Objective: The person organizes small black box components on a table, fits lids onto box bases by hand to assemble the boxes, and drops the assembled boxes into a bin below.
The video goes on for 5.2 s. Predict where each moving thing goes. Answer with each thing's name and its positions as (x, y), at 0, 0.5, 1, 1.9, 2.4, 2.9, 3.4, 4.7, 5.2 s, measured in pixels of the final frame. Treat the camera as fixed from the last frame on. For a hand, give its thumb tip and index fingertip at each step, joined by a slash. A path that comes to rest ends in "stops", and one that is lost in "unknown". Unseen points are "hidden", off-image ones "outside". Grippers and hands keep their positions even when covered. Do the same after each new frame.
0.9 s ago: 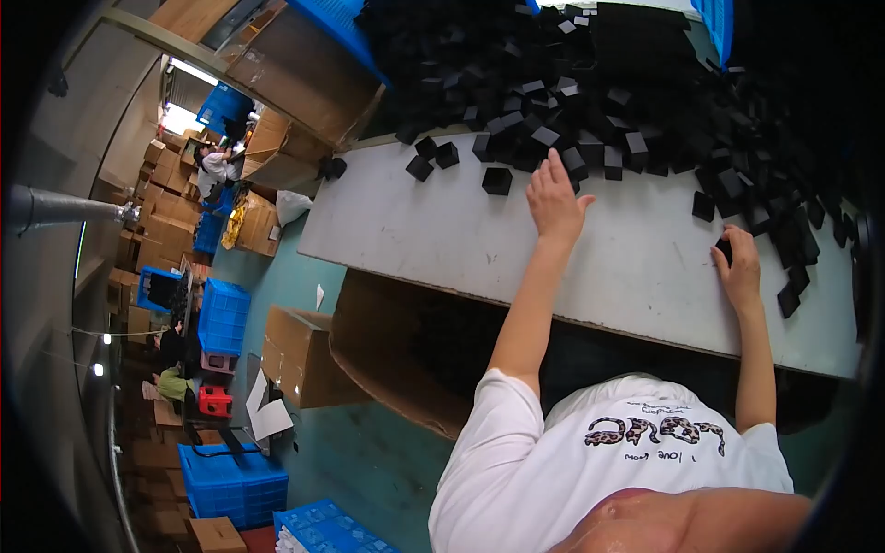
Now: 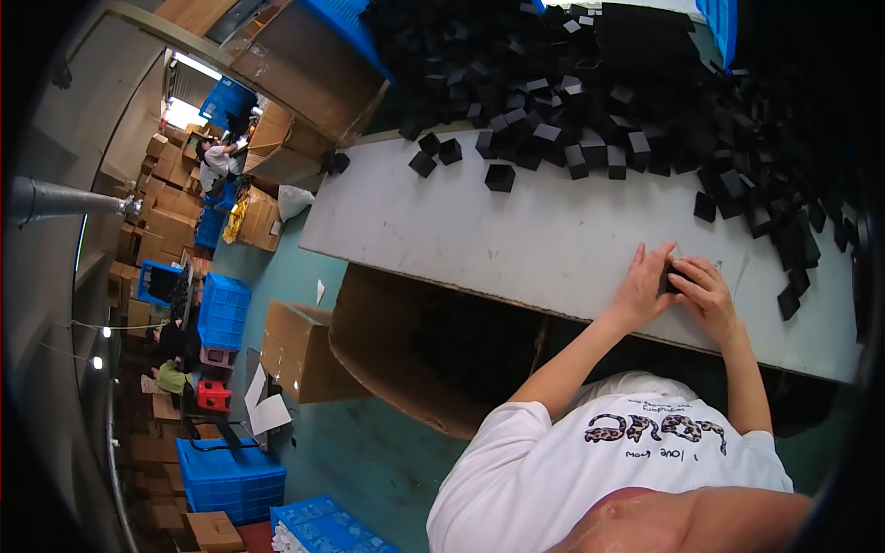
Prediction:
black box base: (668, 276) (796, 295) (802, 312) (686, 313) (608, 318) hidden hidden hidden hidden
black box lid: (788, 303) hidden (826, 311) (690, 312) (610, 313) hidden hidden hidden hidden
black box lid: (798, 281) hidden (719, 281) stops
black box base: (449, 152) (449, 152) (449, 152) (449, 152) (449, 152) (449, 152) (380, 255) (478, 439) (471, 431)
small black box piece: (422, 165) (422, 165) (422, 165) (422, 165) (422, 165) (422, 165) (356, 281) (444, 423) (444, 423)
left hand: (437, 275)/(412, 269) (585, 295)/(555, 278) (628, 272)/(582, 233) (559, 285)/(510, 240) (538, 289)/(491, 244) (542, 306)/(522, 258) (502, 245)/(483, 245) (545, 280)/(527, 242) (533, 283)/(499, 233)
right hand: (512, 214)/(493, 202) (605, 260)/(591, 241) (625, 283)/(613, 265) (552, 235)/(533, 222) (522, 275)/(511, 261) (530, 286)/(517, 269) (455, 187)/(441, 177) (554, 191)/(561, 163) (544, 279)/(523, 262)

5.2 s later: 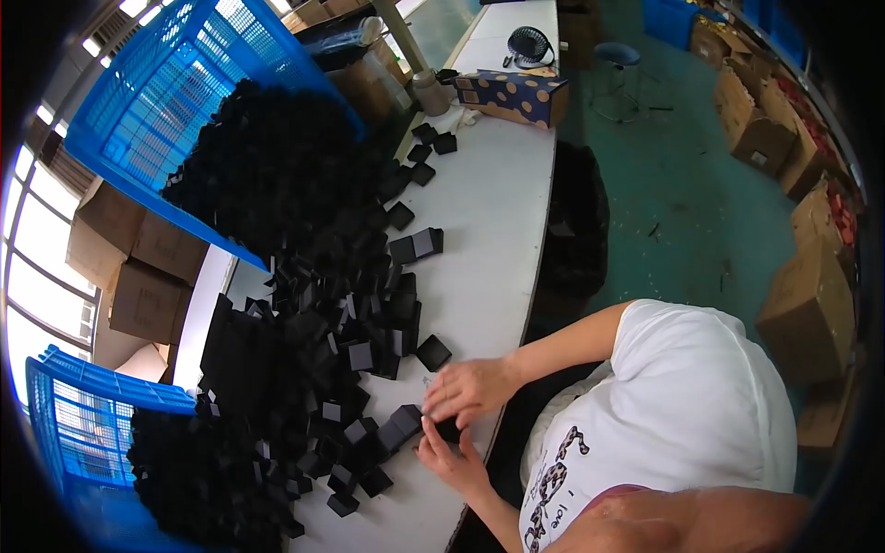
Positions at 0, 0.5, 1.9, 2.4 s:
black box lid: (433, 353) (469, 226) (477, 278) (496, 282)
black box base: (447, 427) (465, 274) (474, 284) (497, 286)
small black box piece: (409, 419) (409, 419) (409, 419) (500, 217)
black square box component: hidden hidden (485, 163) (532, 207)
left hand: (512, 260)/(472, 204) (504, 254)/(463, 199) (538, 236)/(523, 202) (540, 235)/(504, 178)
right hand: (524, 256)/(500, 237) (517, 250)/(489, 233) (513, 147)/(501, 119) (547, 237)/(531, 211)

